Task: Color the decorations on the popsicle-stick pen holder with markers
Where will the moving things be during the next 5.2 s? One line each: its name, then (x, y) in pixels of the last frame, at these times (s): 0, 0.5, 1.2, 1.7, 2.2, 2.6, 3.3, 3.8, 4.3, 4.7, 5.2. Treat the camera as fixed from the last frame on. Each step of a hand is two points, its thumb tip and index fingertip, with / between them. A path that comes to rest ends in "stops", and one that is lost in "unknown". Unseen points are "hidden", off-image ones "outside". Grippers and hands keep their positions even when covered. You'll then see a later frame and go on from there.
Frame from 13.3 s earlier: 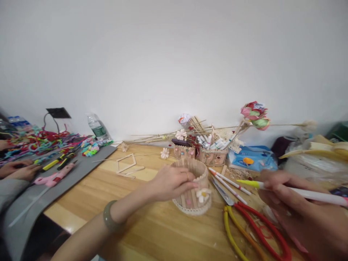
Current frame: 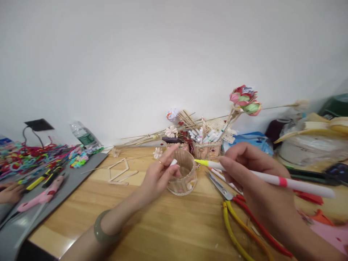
white marker with yellow tip and red band: (264, 177) (253, 183) (241, 195) (232, 182) (226, 126) hidden hidden hidden hidden hidden hidden
small white cap of the yellow marker: (173, 162) (184, 181) (189, 196) (190, 190) hidden hidden hidden hidden hidden hidden hidden
white marker with green tip: hidden hidden hidden hidden hidden hidden (209, 133) (190, 167) (208, 177) (220, 179) (300, 155)
left hand: (178, 167)/(180, 150) (192, 186)/(189, 183) (196, 199)/(195, 204) (198, 194)/(194, 198) (175, 162)/(181, 161) (169, 156)/(174, 158) (171, 155)/(175, 158) (173, 161)/(175, 149) (177, 166)/(175, 166) (193, 194)/(181, 199) (165, 160)/(173, 163)
right hand: (218, 155)/(229, 169) (214, 162)/(231, 187) (203, 176)/(214, 196) (202, 172)/(211, 191) (219, 127)/(224, 129) (210, 125)/(214, 122) (207, 133)/(213, 132) (191, 138)/(193, 147) (181, 172)/(182, 164) (184, 167)/(178, 193) (265, 139)/(247, 151)

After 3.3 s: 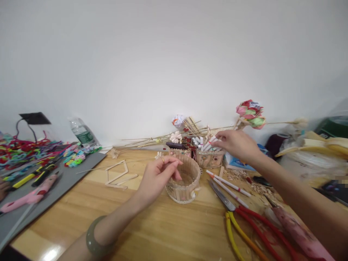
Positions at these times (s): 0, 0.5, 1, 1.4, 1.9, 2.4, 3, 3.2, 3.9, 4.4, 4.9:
round popsicle-stick pen holder with lace and daisy: (183, 181) (183, 181) (183, 181) (183, 181) (183, 181) (187, 194) (194, 216) (193, 216) (192, 216) (194, 217) (195, 216)
white marker with green tip: (213, 141) (203, 176) (219, 188) (234, 191) (315, 173) (310, 195) (257, 227) (249, 231) (248, 234) (252, 235) (256, 236)
left hand: (179, 162)/(182, 165) (183, 169)/(185, 156) (188, 173)/(184, 173) (206, 204)/(189, 208) (174, 166)/(180, 169) (186, 164)/(175, 179) (189, 178)/(174, 191) stops
right hand: (212, 141)/(217, 141) (206, 147)/(205, 156) (193, 181)/(190, 172) (199, 176)/(191, 202) (281, 155)/(260, 164) (253, 182)/(252, 199) (211, 211)/(226, 224) (214, 205)/(229, 227) (207, 209)/(223, 226) (209, 208)/(226, 227) (209, 210)/(224, 231)

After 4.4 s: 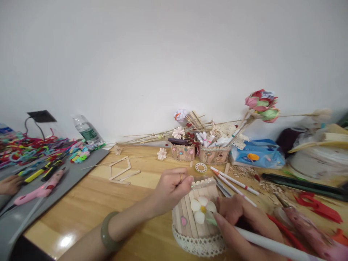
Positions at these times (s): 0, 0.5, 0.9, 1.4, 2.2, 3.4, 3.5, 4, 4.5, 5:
round popsicle-stick pen holder with lace and daisy: (197, 217) (201, 217) (202, 219) (202, 218) (203, 217) (203, 217) (204, 217) (210, 211) (208, 211) (207, 213)
white marker with green tip: (264, 242) (270, 245) (274, 247) (278, 248) (283, 251) (283, 247) (287, 244) (292, 220) (281, 222) (276, 223)
left hand: (191, 176)/(176, 191) (192, 175)/(176, 191) (192, 175)/(177, 191) (192, 175)/(176, 192) (190, 175)/(176, 192) (190, 176)/(175, 193) (190, 176)/(175, 193) (185, 173)/(181, 192) stops
right hand: (214, 209)/(233, 231) (214, 211)/(231, 235) (215, 211)/(237, 235) (221, 214)/(245, 236) (219, 218)/(245, 237) (221, 212)/(245, 233) (224, 210)/(250, 235) (230, 188)/(244, 203) (222, 193)/(242, 215) (223, 196)/(242, 216)

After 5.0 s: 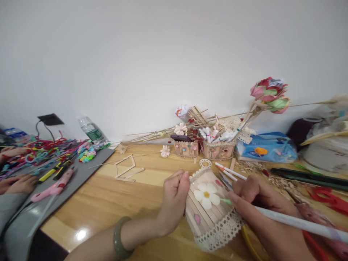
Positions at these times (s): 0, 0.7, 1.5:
white marker with green tip: (287, 220) (283, 220) (285, 226)
right hand: (228, 192)/(249, 212) (226, 194)/(249, 215) (230, 201)/(256, 222)

